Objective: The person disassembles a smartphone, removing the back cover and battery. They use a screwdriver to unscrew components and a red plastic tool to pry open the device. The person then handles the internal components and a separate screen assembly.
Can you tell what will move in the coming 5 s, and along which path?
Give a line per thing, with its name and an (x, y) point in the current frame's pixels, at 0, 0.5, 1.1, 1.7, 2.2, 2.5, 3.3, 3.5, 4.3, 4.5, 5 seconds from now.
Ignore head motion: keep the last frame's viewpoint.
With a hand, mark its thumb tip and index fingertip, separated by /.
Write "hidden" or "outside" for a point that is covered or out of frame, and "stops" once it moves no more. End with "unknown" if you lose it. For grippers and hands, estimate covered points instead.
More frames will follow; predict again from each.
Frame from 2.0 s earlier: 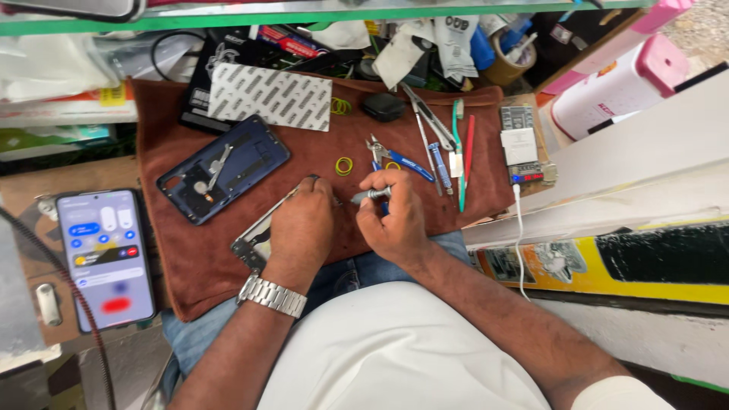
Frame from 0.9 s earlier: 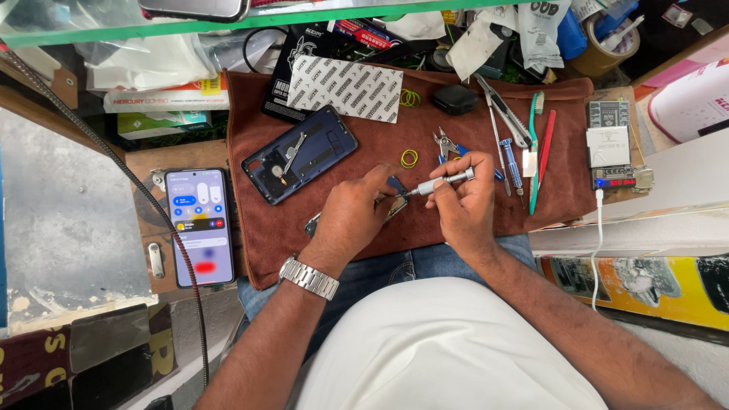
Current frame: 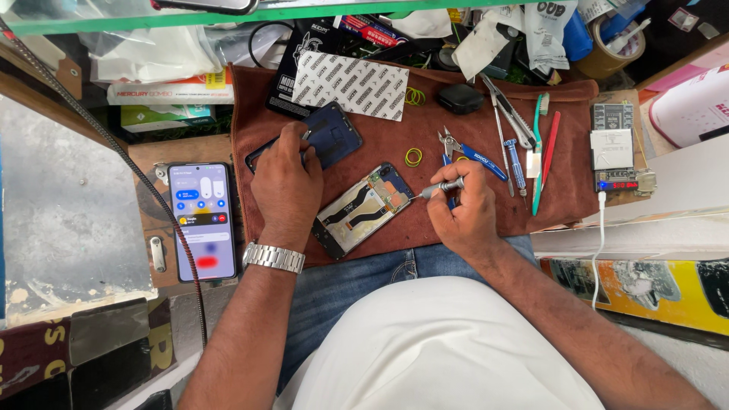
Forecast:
silver precision screwdriver: (441, 188) (413, 201) (408, 200) (420, 199) (433, 197) (472, 168) (489, 149) stops
opened smartphone chassis with black flex cables: (362, 211) (358, 212) (352, 207) (356, 210) (352, 210) (367, 212) (365, 208) (368, 213) (469, 278) (470, 299) (469, 299)
red tweezers: (550, 149) (550, 149) (550, 149) (550, 149) (550, 149) (550, 149) (550, 149) (550, 149) (556, 151) (556, 152) (684, 158)
small dark blue plastic board cover: (395, 180) (396, 184) hidden hidden hidden (394, 182) (396, 187) (400, 192) (483, 201) (495, 227) (493, 226)
green motherboard with copper shields: (387, 190) (387, 190) (387, 190) (387, 190) (387, 190) (387, 190) (390, 199) (391, 203) (482, 225) (493, 251) (488, 250)
left hand: (311, 151)/(303, 130) (384, 191)/(383, 173) (401, 208)/(399, 188) (404, 209)/(402, 189) (407, 210)/(404, 199) (362, 175)/(359, 167) (394, 222)/(374, 169) (399, 218)/(380, 180) (476, 226)/(473, 180) (475, 243)/(486, 206) (482, 258)/(486, 206)
right hand: (437, 191)/(446, 176) (416, 201)/(415, 188) (419, 206)/(424, 188) (428, 209)/(432, 188) (436, 200)/(450, 185) (468, 175)/(488, 171) (542, 156)/(544, 147) (556, 165)/(562, 159) (540, 177)/(551, 172) (542, 177)/(552, 169) (618, 173)/(642, 151)

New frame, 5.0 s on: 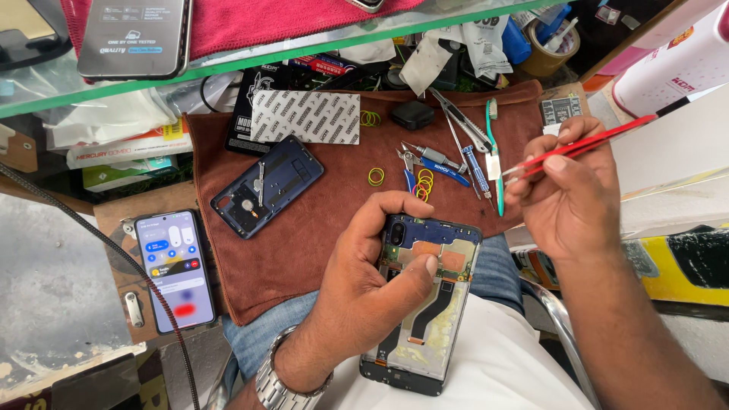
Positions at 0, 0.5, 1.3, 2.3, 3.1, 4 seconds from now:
opened smartphone chassis with black flex cables: (420, 304) (418, 302) (426, 314) (408, 294) (410, 286) (386, 285)
red tweezers: (581, 145) (609, 243) (604, 275) (494, 249) (495, 242) (516, 297)
small dark blue plastic board cover: (432, 231) (428, 231) (433, 237) (367, 182) (241, 203) (241, 203)
green motherboard with copper shields: (433, 254) (430, 253) (434, 259) (418, 236) (419, 230) (399, 226)
left hand: (429, 262)/(427, 213) (436, 262)/(428, 211) (447, 278)/(432, 221) (373, 208)/(402, 188) (348, 197)/(359, 190) (349, 197)/(411, 181)
right hand: (551, 163)/(569, 140) (536, 243)/(570, 217) (531, 266)/(566, 240) (454, 249)/(457, 210) (456, 242)/(459, 207) (478, 288)/(482, 267)

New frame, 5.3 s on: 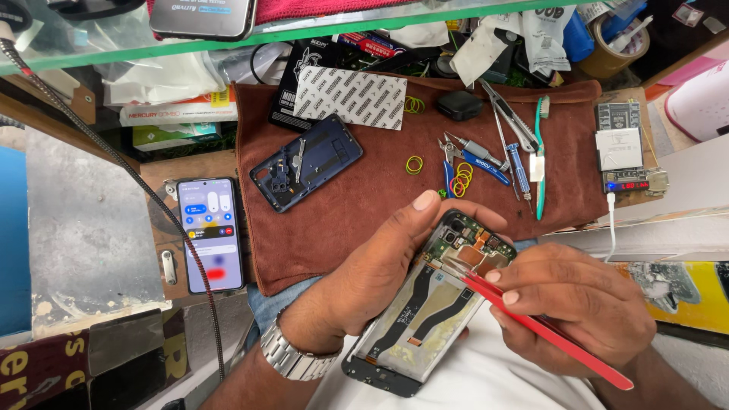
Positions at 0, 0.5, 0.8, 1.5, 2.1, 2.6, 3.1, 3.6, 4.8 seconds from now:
opened smartphone chassis with black flex cables: (428, 302) (407, 333) (418, 324) (413, 333) (428, 281) (445, 288) (443, 285) (450, 292) (454, 281)
red tweezers: (541, 330) (568, 333) (527, 272) (550, 290) (586, 179) (558, 150) (552, 150) (557, 147) (580, 167)
green motherboard with copper shields: (469, 251) (476, 292) (475, 291) (475, 301) (449, 220) (463, 236) (458, 233) (466, 240) (461, 234)
left hand: (427, 192)/(498, 228) (455, 253)/(506, 269) (460, 230)/(500, 255) (466, 249)/(499, 244) (429, 225)/(455, 179) (427, 274)/(472, 193) (473, 246)/(464, 220) (486, 281)/(475, 239) (477, 262)/(474, 229)
right hand: (492, 301)/(514, 287) (517, 336)/(517, 314) (514, 295)/(505, 269) (519, 321)/(515, 297) (558, 175)/(558, 171) (554, 174)/(561, 150) (538, 177)/(553, 157) (522, 186)/(531, 166) (544, 184)/(544, 170)

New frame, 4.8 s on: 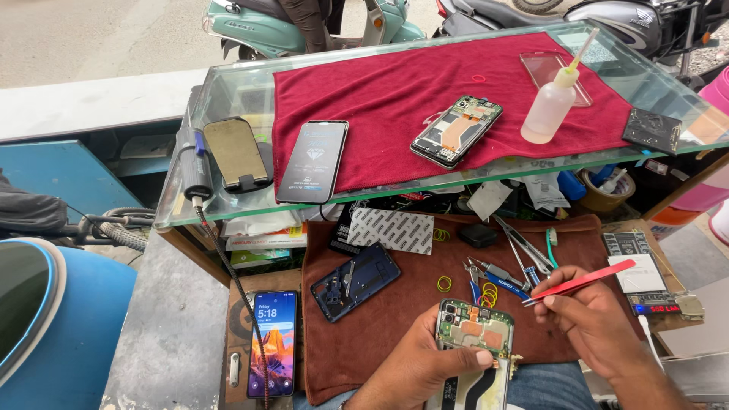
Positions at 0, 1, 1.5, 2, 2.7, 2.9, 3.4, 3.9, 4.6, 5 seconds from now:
opened smartphone chassis with black flex cables: (472, 370) (476, 376) (467, 376) (465, 373) (461, 367) (463, 372) (458, 368) (474, 355) (452, 363) (454, 362)
red tweezers: (581, 281) (613, 338) (603, 347) (607, 357) (608, 388) (597, 359) (600, 369) outside (618, 371) (594, 389)
green motherboard with copper shields: (474, 330) (477, 331) (468, 326) (465, 324) (465, 329) (467, 334) (461, 330) (480, 353) (449, 312) (453, 314)
left hand: (487, 353)/(485, 328) (487, 339)/(493, 330) (480, 332)/(484, 324) (475, 331)/(472, 315) (482, 339)/(477, 317) (484, 345)/(483, 326) (479, 343)/(473, 318) (493, 362)/(491, 329) (422, 301)/(450, 306) (406, 301)/(448, 303)
right hand: (553, 296)/(552, 283) (583, 348)/(572, 327) (576, 347)/(567, 327) (571, 356)/(581, 342) (549, 374)/(566, 369) (559, 369)/(567, 351) (553, 371)/(566, 360) (547, 396)/(564, 397) (569, 371)/(574, 349) (537, 367)/(549, 353)

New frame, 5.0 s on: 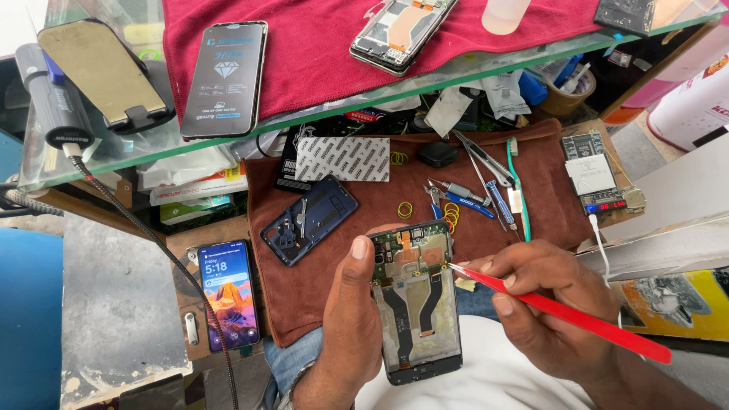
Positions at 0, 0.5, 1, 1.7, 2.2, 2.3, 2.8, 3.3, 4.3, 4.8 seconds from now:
opened smartphone chassis with black flex cables: (415, 303) (415, 301) (420, 302) (431, 306) (428, 306) (429, 304) (422, 299) (416, 292) stops
red tweezers: (563, 312) (543, 338) (560, 301) (562, 277) (551, 306) (552, 307) (555, 302) (531, 337) (509, 259) (489, 217)
left hand: (354, 247)/(404, 238) (367, 254)/(416, 244) (355, 246)/(406, 240) (415, 253)/(425, 235) (437, 269)/(426, 243) (440, 272)/(429, 247) (441, 273)/(420, 242) (440, 276)/(420, 247) (436, 271)/(409, 228) (428, 262)/(413, 237)
right hand: (503, 296)/(515, 280) (480, 300)/(504, 290) (504, 287)/(514, 271) (529, 269)/(527, 253) (510, 289)/(510, 275) (509, 290)/(509, 275) (514, 290)/(517, 270) (479, 297)/(496, 288) (492, 273)/(492, 255) (467, 244)/(458, 241)

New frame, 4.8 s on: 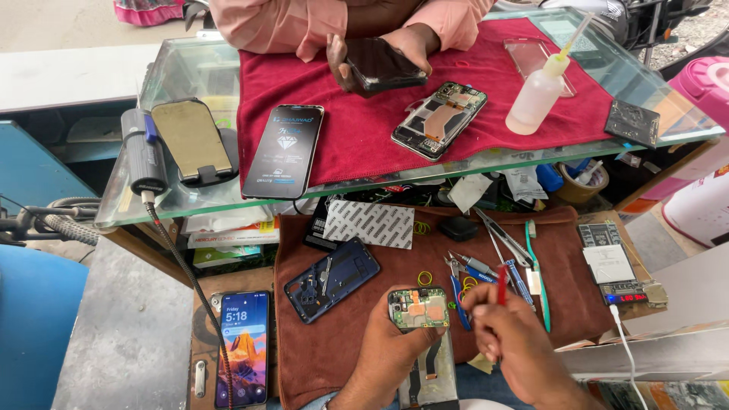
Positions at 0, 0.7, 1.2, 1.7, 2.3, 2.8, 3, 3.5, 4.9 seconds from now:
opened smartphone chassis with black flex cables: (424, 353) (378, 334) (383, 327) stops
red tweezers: (501, 290) (493, 301) (578, 290) (566, 292) (564, 291) (562, 290) (560, 291) (487, 322) (484, 340)
green motherboard with copper shields: (419, 309) (446, 305) (422, 300) (422, 300) (422, 300) (422, 300) (422, 300) (422, 300) hidden
black smartphone with cracked screen: (384, 64) (384, 64) (384, 64) (384, 64) (384, 64) (389, 97) (394, 114) (388, 330) (444, 320)
left hand: (441, 327)/(428, 301) (385, 323)/(376, 287) (375, 275)/(381, 263) (352, 169)/(371, 169) (381, 140)/(376, 140) (380, 117)/(370, 125) (377, 141)/(365, 135) (334, 244)/(389, 260) (427, 275)/(422, 278)
right hand: (480, 314)/(471, 310) (461, 316)/(462, 313) (579, 278)/(549, 278) (552, 279)/(562, 272) (543, 281)/(558, 272) (541, 280)/(556, 268) (543, 281)/(555, 270) (475, 308)/(450, 310) (483, 311)/(414, 319)

